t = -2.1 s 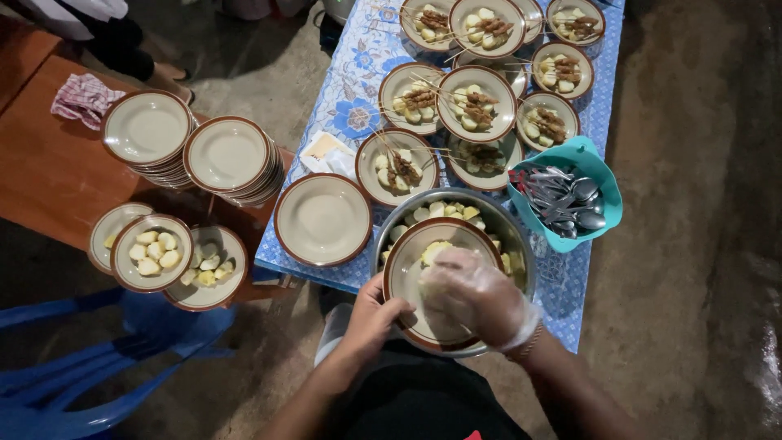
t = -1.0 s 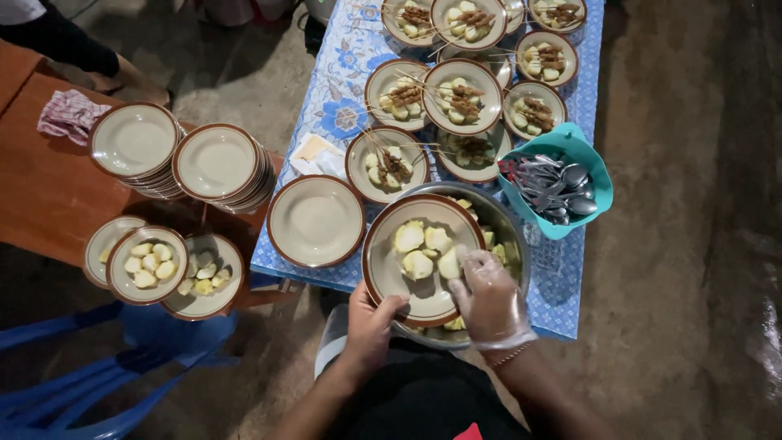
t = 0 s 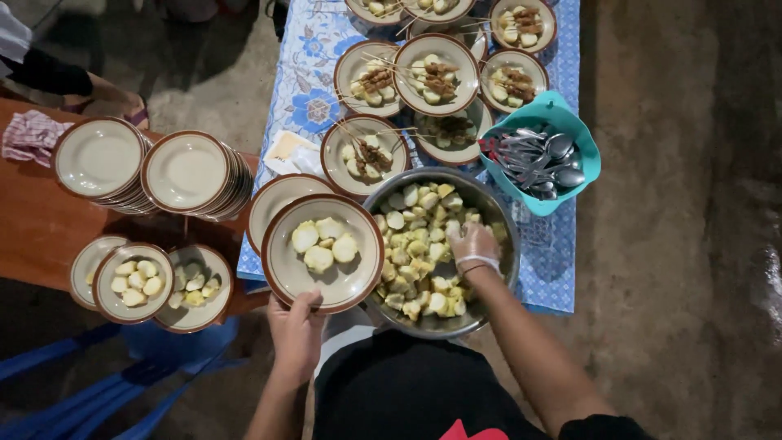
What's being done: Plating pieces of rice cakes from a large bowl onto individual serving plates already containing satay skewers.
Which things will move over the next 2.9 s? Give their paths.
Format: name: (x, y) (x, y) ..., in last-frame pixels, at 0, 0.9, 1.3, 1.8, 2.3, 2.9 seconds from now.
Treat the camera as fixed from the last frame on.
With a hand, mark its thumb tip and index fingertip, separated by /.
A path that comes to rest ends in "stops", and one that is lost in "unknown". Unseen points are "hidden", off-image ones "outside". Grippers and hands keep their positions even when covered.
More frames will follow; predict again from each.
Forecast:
brown-rimmed beige plate: (323, 253) (347, 241) (380, 242) (378, 238) (357, 237) (356, 238)
handful of rice cake pieces: (323, 243) (347, 230) (376, 224) (377, 223) (357, 225) (356, 226)
left hand: (316, 290)/(299, 266) (338, 277)/(325, 257) (364, 278)/(354, 260) (362, 277)/(351, 254) (346, 273)/(333, 243) (345, 276)/(327, 248)
right hand: (452, 225)/(462, 239) (441, 231)/(450, 223) (383, 262)/(382, 242) (388, 261)/(378, 247) (476, 223)/(472, 208) (476, 227)/(471, 225)

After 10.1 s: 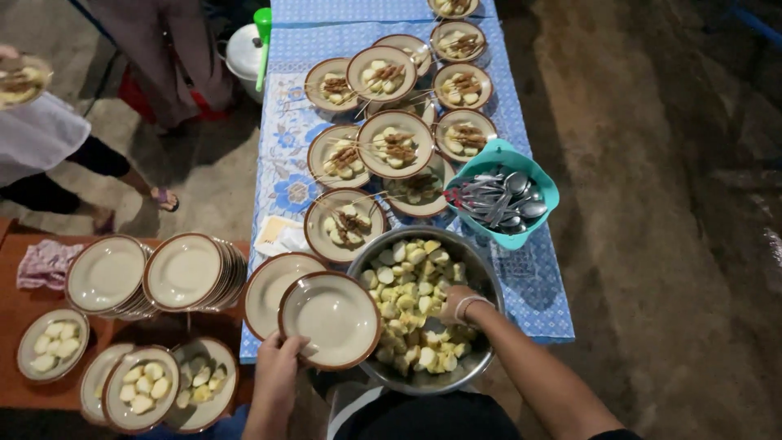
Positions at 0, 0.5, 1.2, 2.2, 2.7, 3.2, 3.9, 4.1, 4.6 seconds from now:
brown-rimmed beige plate: (329, 320) (351, 320) (412, 327) (401, 311) (403, 296) (391, 303) (410, 313) (417, 309) (408, 313)
handful of rice cake pieces: hidden (445, 302) (407, 311) (419, 285) (406, 285) (409, 290) (413, 298) (415, 292) (409, 296)
left hand: (306, 339)/(306, 334) (331, 341)/(332, 324) (380, 344)/(380, 338) (380, 333)/(378, 330) (380, 322)/(380, 312) (370, 325)/(370, 324) (380, 335)/(380, 324) (382, 335)/(385, 318) (377, 340)/(379, 329)
right hand: (442, 318)/(442, 298) (446, 315)/(438, 295) (410, 320)/(415, 293) (443, 299)/(430, 274) (436, 293)/(412, 277) unknown

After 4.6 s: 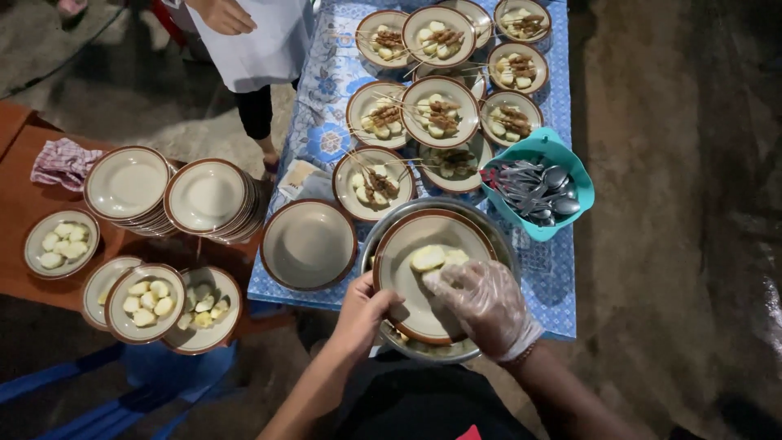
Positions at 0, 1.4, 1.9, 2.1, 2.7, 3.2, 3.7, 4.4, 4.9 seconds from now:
brown-rimmed beige plate: (435, 276) (329, 251) (329, 255) (337, 254) (395, 260) (420, 260) (421, 261) (432, 263) (434, 267)
handful of rice cake pieces: (439, 260) (331, 239) (330, 244) (338, 242) (397, 247) (423, 249) (422, 248) (433, 250) (437, 254)
handful of rice cake pieces: hidden hidden hidden hidden (464, 270) (442, 280) (447, 277) (442, 282) (437, 286)
left hand: (400, 296)/(402, 286) (311, 280)/(301, 269) (310, 281)/(298, 274) (318, 279)/(308, 272) (370, 283)/(364, 275) (391, 281)/(387, 272) (391, 285)/(387, 276) (398, 275)/(397, 278) (388, 260)/(397, 277)
right hand: (437, 295)/(430, 281) (467, 301)/(465, 297) (455, 309)/(455, 302) (457, 307)/(453, 304) (463, 286)/(451, 260) (439, 290)/(442, 271) (435, 287)/(439, 266) (413, 304)/(409, 304) (447, 294)/(454, 265)

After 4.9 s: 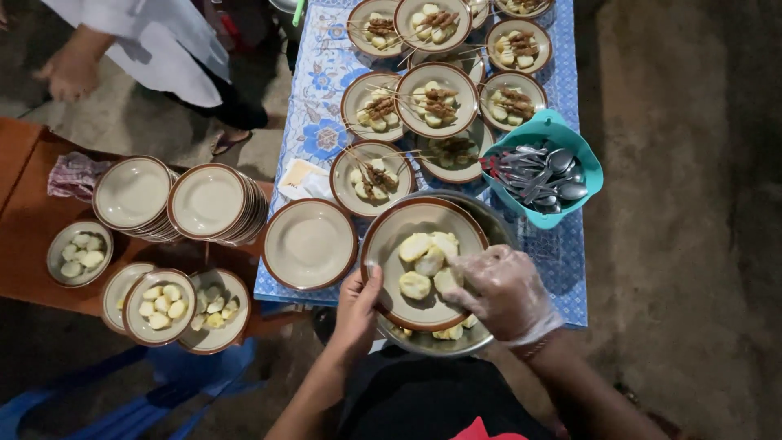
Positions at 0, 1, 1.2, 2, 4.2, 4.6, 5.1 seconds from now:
brown-rimmed beige plate: (425, 264) (303, 272) (280, 269) (330, 255) (70, 278) stops
brown-rimmed beige plate: (208, 200) (208, 200) (208, 200) (208, 200) (208, 200) (200, 201) (187, 206)
handful of rice cake pieces: (428, 251) (305, 257) (284, 257) (337, 243) (86, 273) (72, 275) (72, 275)
handful of rice cake pieces: (429, 284) (311, 286) (291, 283) (339, 270) hidden hidden hidden
left hand: (378, 259)/(389, 276) (264, 287)/(275, 280) (243, 287)/(257, 282) (291, 265)/(301, 268) (54, 299)/(48, 316) (187, 219)/(176, 237) (178, 233)/(162, 233)
right hand: (439, 291)/(445, 261) (475, 291)/(480, 284) (470, 294)/(476, 287) (469, 299)/(461, 282) (457, 304)/(470, 290) (429, 315)/(430, 297) (539, 325)/(498, 282)

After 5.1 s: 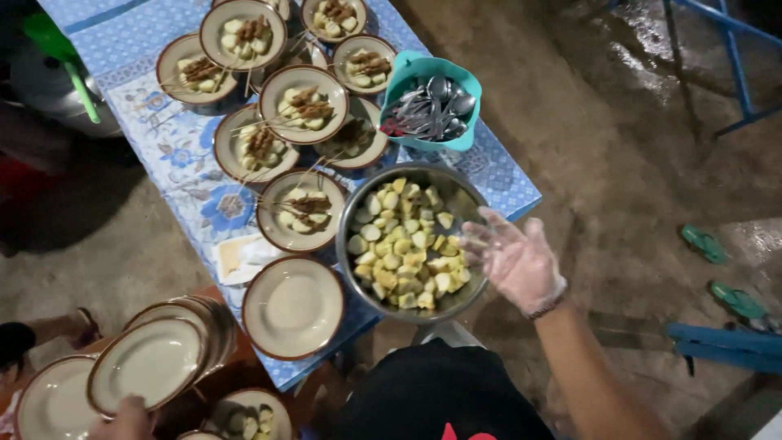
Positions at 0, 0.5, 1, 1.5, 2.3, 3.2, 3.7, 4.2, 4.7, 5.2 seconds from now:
brown-rimmed beige plate: (145, 364) (204, 379) (320, 324) (332, 318) (344, 301) (442, 252) (442, 255) (442, 262) (447, 258) (441, 255)
left hand: (157, 395)/(139, 409) (188, 421)/(183, 436) (300, 361)/(289, 360) (313, 352)/(302, 347) (326, 333)/(324, 331) (420, 275)/(415, 265) stops
right hand: (534, 222)/(480, 213) (445, 244)/(443, 241) (427, 233)/(419, 217) (411, 214)/(428, 223) (423, 207)/(425, 216) (433, 254)/(412, 233) (425, 251)/(415, 224) (428, 255)/(423, 230) (436, 249)/(428, 224) (437, 246)/(423, 222)

